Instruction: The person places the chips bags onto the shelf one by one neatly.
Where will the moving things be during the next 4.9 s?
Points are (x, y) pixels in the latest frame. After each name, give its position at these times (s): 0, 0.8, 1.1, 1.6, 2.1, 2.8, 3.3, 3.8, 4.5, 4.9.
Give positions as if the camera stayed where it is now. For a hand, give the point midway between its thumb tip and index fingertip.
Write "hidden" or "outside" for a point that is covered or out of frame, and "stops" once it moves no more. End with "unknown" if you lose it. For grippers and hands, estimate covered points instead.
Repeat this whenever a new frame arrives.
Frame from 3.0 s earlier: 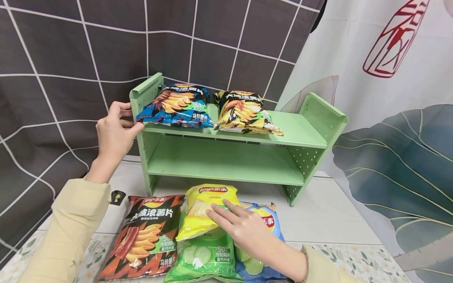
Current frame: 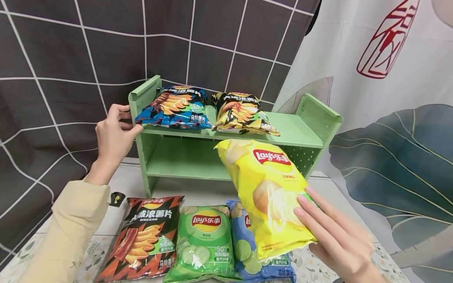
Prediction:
yellow Lay's chips bag: (273, 195) (304, 147) (306, 131) (304, 118) (299, 115) (293, 112) (291, 112) stops
right hand: (304, 223) (351, 177) (350, 159) (336, 133) (326, 126) (320, 118) (318, 116) (317, 120) (310, 127) (307, 129)

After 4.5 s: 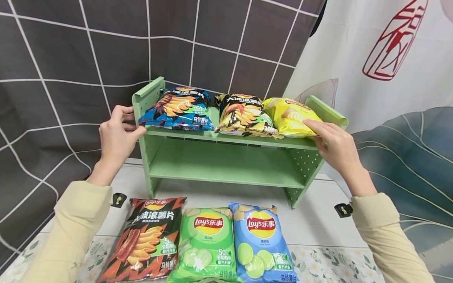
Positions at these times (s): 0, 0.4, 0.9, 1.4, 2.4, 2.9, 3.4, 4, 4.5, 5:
right hand: (315, 129) (311, 132) (312, 132) (314, 132) (305, 191) (284, 216) (270, 242) (264, 266) (260, 270) (265, 261)

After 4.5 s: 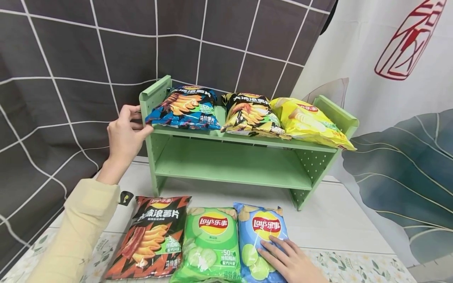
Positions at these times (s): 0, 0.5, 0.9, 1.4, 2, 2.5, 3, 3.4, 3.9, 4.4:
light blue Lay's lime chips bag: (265, 243) (267, 241) (270, 240) (275, 239) (282, 233) (267, 221) (244, 196) (225, 184) (215, 176) (210, 172)
right hand: (265, 272) (270, 263) (275, 259) (285, 256) (303, 244) (290, 231) (263, 202) (243, 189) (229, 183) (222, 188)

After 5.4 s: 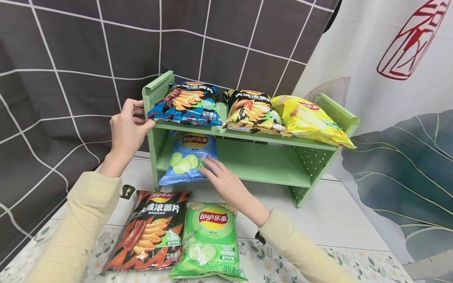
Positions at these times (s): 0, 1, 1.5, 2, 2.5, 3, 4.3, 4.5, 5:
light blue Lay's lime chips bag: (190, 157) (184, 152) stops
right hand: (208, 173) (199, 172) (196, 175) (195, 179) (203, 188) (204, 211) (210, 265) (209, 267) (211, 262)

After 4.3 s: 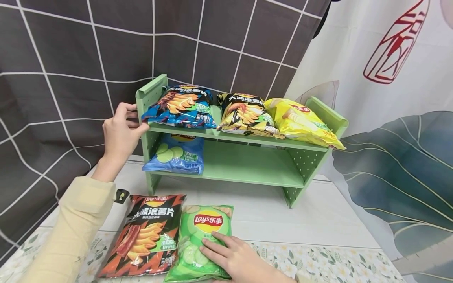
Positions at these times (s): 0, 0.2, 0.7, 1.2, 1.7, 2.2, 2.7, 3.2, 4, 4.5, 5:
green Lay's cucumber chips bag: (205, 243) (205, 243) (204, 243) (207, 239) (214, 240) (225, 232) (239, 204) (236, 190) (231, 178) (229, 168) (229, 163)
right hand: (206, 267) (205, 269) (207, 265) (220, 249) (235, 247) (248, 241) (262, 214) (255, 199) (245, 187) (241, 179) (238, 174)

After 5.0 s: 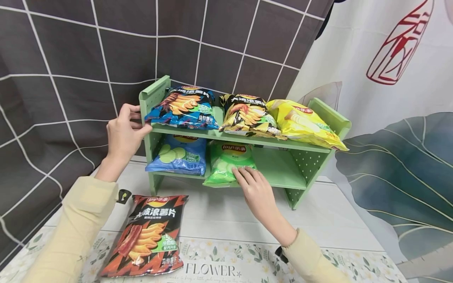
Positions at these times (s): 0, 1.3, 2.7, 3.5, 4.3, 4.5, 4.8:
right hand: (240, 175) (235, 173) (189, 209) (150, 252) (146, 260) (148, 259) (150, 250)

